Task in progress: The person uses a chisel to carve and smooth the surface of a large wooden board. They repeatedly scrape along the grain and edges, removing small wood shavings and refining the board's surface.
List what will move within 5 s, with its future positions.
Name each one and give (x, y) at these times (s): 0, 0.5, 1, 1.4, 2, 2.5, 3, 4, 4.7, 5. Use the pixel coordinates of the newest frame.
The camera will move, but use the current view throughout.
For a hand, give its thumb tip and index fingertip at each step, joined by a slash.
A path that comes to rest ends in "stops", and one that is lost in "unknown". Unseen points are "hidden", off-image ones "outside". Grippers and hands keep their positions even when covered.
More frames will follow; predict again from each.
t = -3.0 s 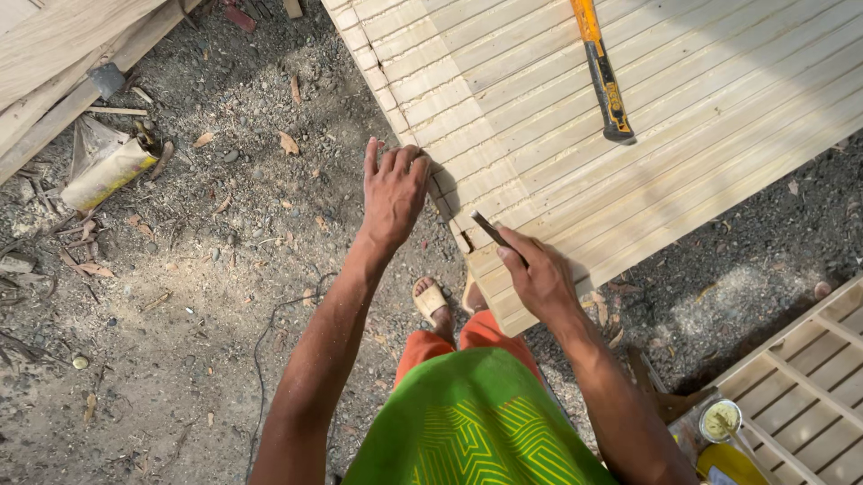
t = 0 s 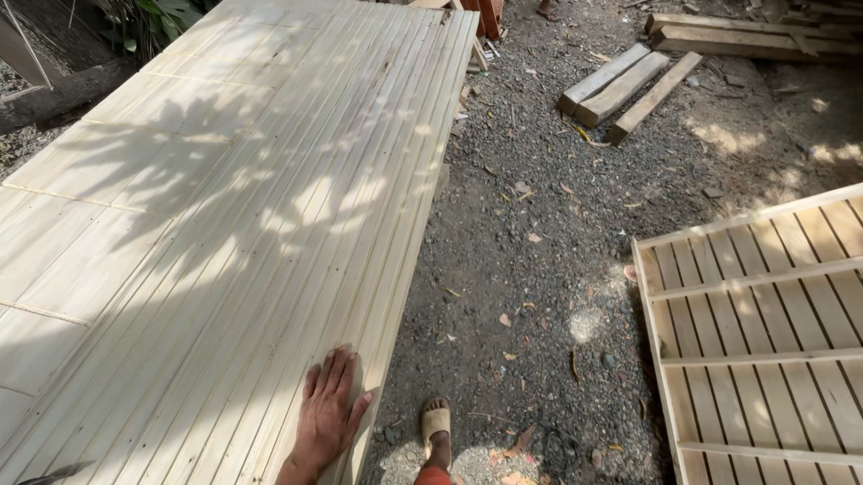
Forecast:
chisel with dark green handle: hidden hidden hidden (537, 227) (477, 115) (419, 93) (414, 83) (429, 73) (425, 75) (408, 74)
left hand: (369, 391)/(349, 354) (421, 227)/(404, 203) (426, 193)/(412, 171) (441, 167)/(427, 143) (469, 132)/(448, 117) (424, 98)/(402, 89) (425, 84)/(402, 82) (432, 82)/(409, 92) (396, 122)/(384, 119) (400, 122)/(384, 121)

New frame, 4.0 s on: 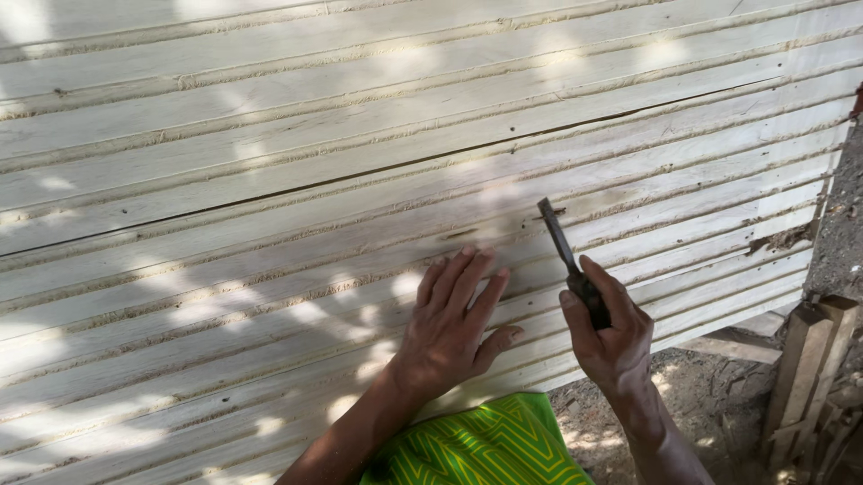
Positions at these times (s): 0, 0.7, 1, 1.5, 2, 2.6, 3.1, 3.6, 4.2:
chisel with dark green handle: (574, 271) (546, 297) (548, 248) (573, 245) (581, 237) (573, 217) (544, 223) (536, 219) (646, 228)
left hand: (520, 331)/(499, 269) (408, 277)/(400, 253) (411, 283)/(398, 253) (423, 286)/(407, 250) (433, 290)/(414, 255) (430, 285)/(413, 245) (430, 285)/(411, 243) (422, 281)/(403, 237) (521, 310)/(526, 253)
right hand: (567, 295)/(581, 263) (550, 316)/(550, 284) (557, 269)/(549, 247) (583, 264)/(572, 248) (614, 243)/(570, 236) (583, 219)/(563, 218) (551, 228)/(539, 219) (551, 228)/(532, 224) (639, 235)/(640, 220)

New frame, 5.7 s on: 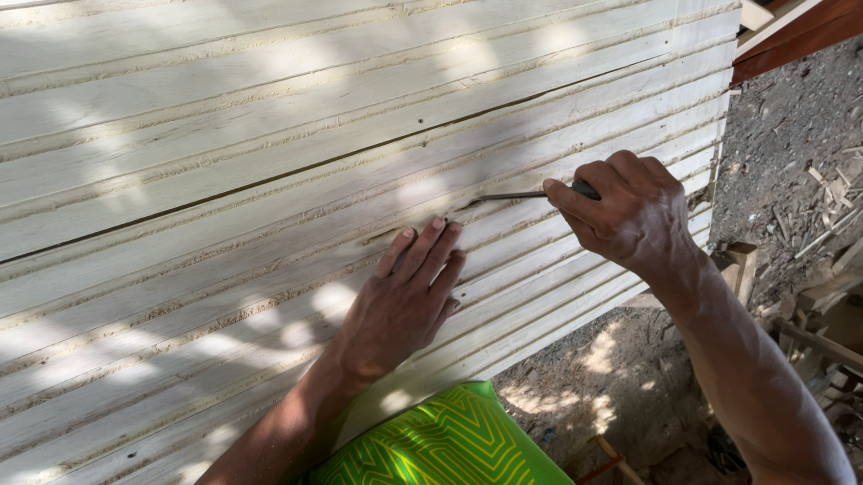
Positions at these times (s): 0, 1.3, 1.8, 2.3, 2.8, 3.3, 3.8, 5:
chisel with dark green handle: (561, 193) (550, 170) (518, 161) (506, 148) (493, 144) (483, 131) (554, 171) (530, 236)
left hand: (463, 306)/(459, 255) (463, 309)/(457, 260) (461, 313)/(457, 259) (457, 244)/(445, 194) (454, 239)/(447, 193) (449, 221)/(445, 187) (465, 181)/(469, 169) (453, 251)/(447, 243)
right hand: (559, 196)/(550, 191) (550, 166)/(541, 166) (531, 168)/(534, 167) (514, 156)/(524, 159) (497, 156)/(515, 158) (481, 151)/(489, 148) (539, 177)/(548, 166) (531, 248)/(522, 218)

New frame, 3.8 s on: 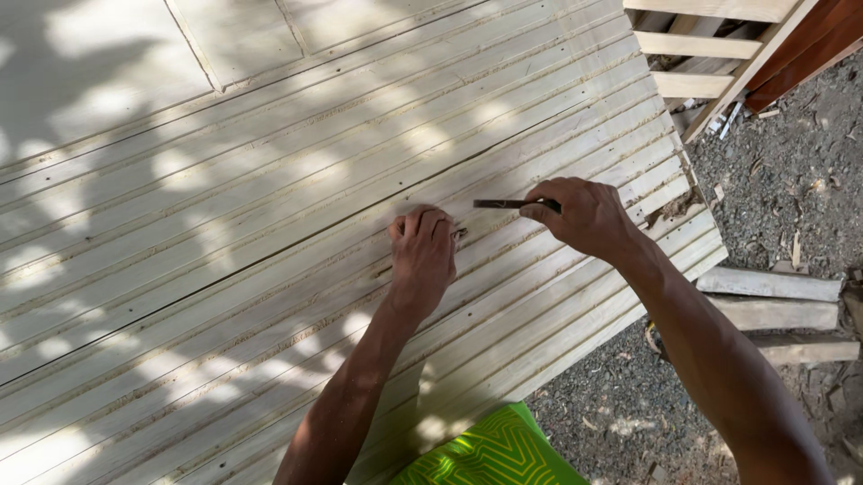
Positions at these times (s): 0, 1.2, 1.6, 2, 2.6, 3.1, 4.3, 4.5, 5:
chisel with dark green handle: (534, 205) (528, 261) (531, 260) (530, 259) (534, 259) (532, 258) (538, 255) stops
left hand: (458, 226)/(456, 215) (458, 282)/(452, 277) (464, 288)/(458, 282) stops
right hand: (522, 212)/(529, 203) (531, 271)/(518, 248) (536, 268)/(523, 247) (534, 266)/(521, 246) (540, 267)/(525, 246) (539, 267)/(524, 245) (547, 266)/(531, 244) stops

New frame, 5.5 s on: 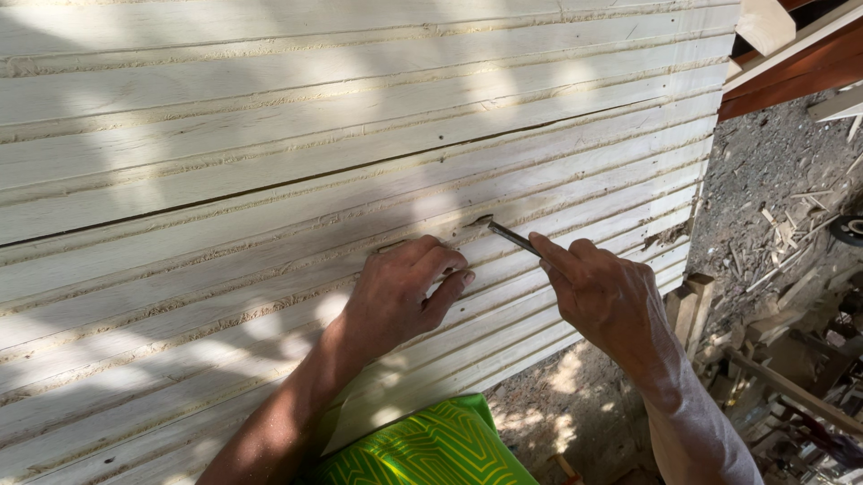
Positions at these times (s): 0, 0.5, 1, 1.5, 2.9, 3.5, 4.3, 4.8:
chisel with dark green handle: (538, 252) (527, 227) (509, 254) (523, 280) (513, 202) (584, 229) (569, 217) (562, 199)
left hand: (469, 279)/(460, 272) (462, 277)/(452, 267) (464, 273)/(457, 257) (464, 223)/(465, 208) (447, 298)/(454, 287) (455, 299)/(454, 293) (470, 306)/(463, 294) (477, 307)/(471, 294)
right hand: (546, 265)/(533, 235) (535, 225)/(531, 221) (510, 260)/(515, 235) (517, 282)/(525, 261) (525, 220)/(531, 216) (577, 229)/(560, 219) (557, 216)/(553, 207) (548, 215)/(545, 210)

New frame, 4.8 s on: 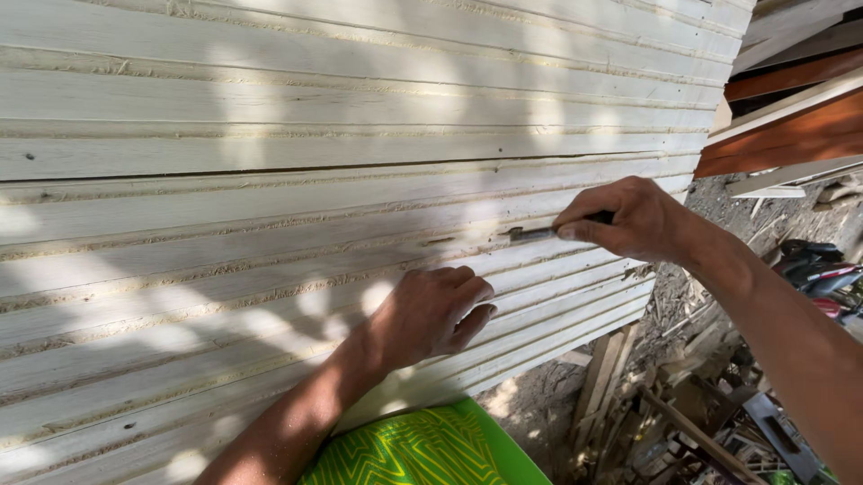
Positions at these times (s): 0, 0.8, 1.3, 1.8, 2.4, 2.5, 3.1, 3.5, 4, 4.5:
chisel with dark green handle: (574, 225) (558, 255) (554, 252) (586, 272) (562, 268) (570, 257) (552, 190) (573, 304) (508, 307) (490, 312)
left hand: (489, 312)/(483, 300) (486, 317)/(479, 306) (484, 324)/(472, 316) (481, 317)/(476, 308) (470, 308)/(466, 303) (472, 308)/(468, 302) (472, 309)/(469, 302) (471, 291)/(472, 280) (467, 225)/(462, 220) (456, 230)/(441, 215)
right hand: (561, 237)/(556, 232) (565, 266)/(554, 239) (563, 257)/(569, 266) (578, 282)/(588, 249) (557, 265)/(542, 241) (562, 255)/(545, 235) (547, 205)/(542, 214) (559, 312)/(551, 308) (508, 306)/(505, 294) (498, 309)/(490, 276)

